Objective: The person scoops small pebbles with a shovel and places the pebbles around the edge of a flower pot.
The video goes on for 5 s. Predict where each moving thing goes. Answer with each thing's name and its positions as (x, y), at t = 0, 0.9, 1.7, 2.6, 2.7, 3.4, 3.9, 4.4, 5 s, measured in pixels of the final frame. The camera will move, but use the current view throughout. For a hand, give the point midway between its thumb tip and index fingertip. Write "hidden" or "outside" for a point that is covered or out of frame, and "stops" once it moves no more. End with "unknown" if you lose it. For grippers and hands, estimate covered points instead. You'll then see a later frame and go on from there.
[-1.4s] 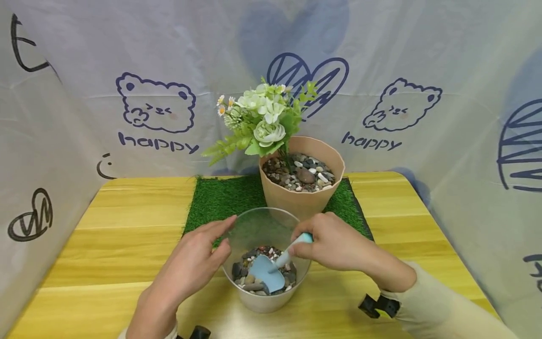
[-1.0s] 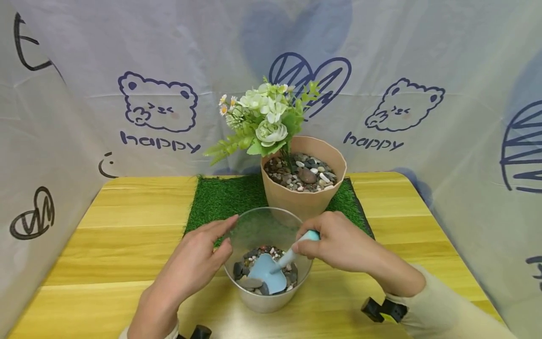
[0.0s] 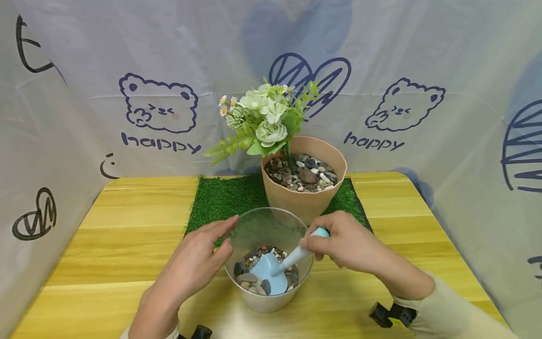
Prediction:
small light blue shovel: (280, 266) (284, 263) (289, 256) (324, 200) (336, 183) (368, 160) stops
right hand: (300, 242) (308, 237) (316, 229) (358, 185) (369, 170) (390, 152) (387, 152) (387, 153) (393, 152)

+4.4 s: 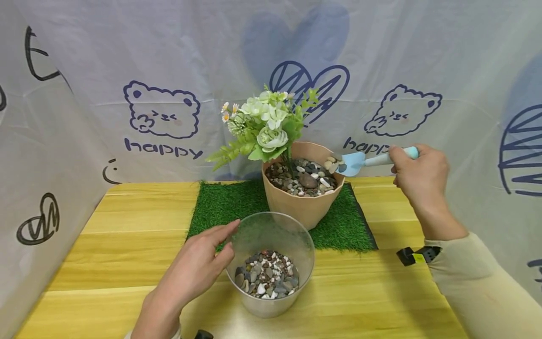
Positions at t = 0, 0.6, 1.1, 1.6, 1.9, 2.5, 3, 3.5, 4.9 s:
small light blue shovel: (367, 162) (370, 164) (366, 164) (307, 211) (281, 241) (270, 257) (280, 266) (282, 269) (284, 251)
right hand: (385, 157) (392, 157) (389, 155) (334, 194) (293, 233) (279, 248) (287, 252) (289, 252) (303, 235)

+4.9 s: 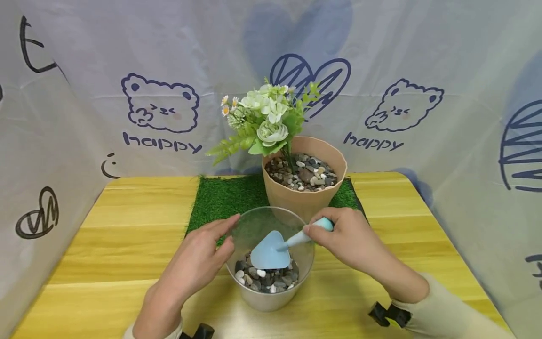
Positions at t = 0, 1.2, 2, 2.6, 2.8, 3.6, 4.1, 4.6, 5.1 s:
small light blue shovel: (284, 246) (279, 254) (277, 263) (276, 269) (276, 270) (280, 267) (286, 262) (298, 246) (331, 196)
right hand: (303, 230) (287, 240) (287, 245) (289, 252) (290, 250) (304, 245) (316, 240) (330, 226) (364, 184)

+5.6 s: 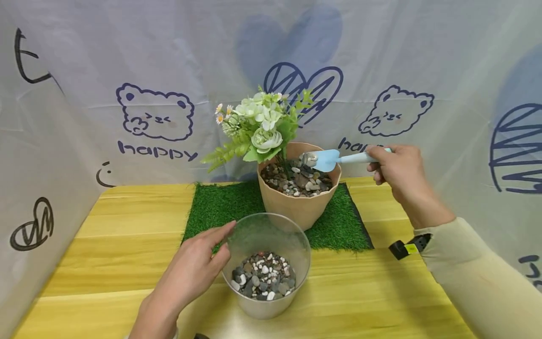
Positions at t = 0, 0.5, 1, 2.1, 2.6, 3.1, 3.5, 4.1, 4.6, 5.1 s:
small light blue shovel: (340, 159) (333, 158) (341, 152) (282, 237) (263, 250) (260, 266) (269, 273) (276, 255) (271, 270) (274, 274)
right hand: (359, 153) (349, 151) (355, 147) (298, 223) (273, 242) (272, 248) (285, 248) (286, 244) (283, 252) (285, 250)

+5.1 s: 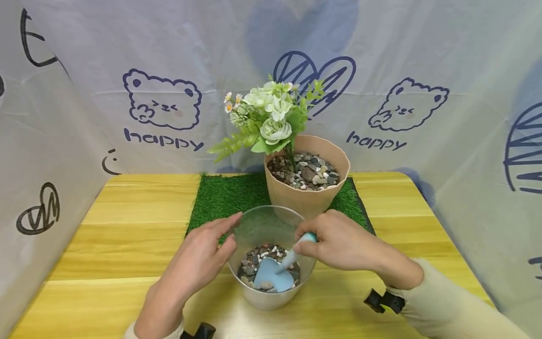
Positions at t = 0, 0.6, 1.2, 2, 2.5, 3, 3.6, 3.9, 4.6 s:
small light blue shovel: (280, 267) (276, 269) (277, 262) (289, 260) (294, 253) (319, 223) (362, 164) (366, 167) (375, 162)
right hand: (292, 244) (290, 246) (297, 238) (319, 236) (326, 230) (351, 205) (390, 151) (388, 151) (398, 150)

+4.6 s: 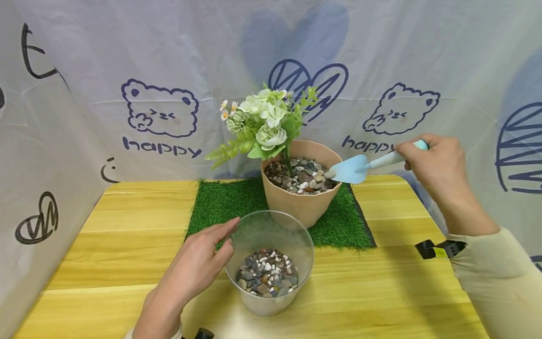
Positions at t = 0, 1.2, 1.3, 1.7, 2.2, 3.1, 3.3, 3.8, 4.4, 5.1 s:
small light blue shovel: (369, 165) (308, 216) (293, 230) (274, 244) (269, 256) (271, 266) (269, 269) (269, 272) (268, 275) (272, 272)
right hand: (391, 153) (332, 198) (312, 214) (283, 238) (277, 246) (282, 253) (279, 255) (283, 257) (281, 263) (289, 252)

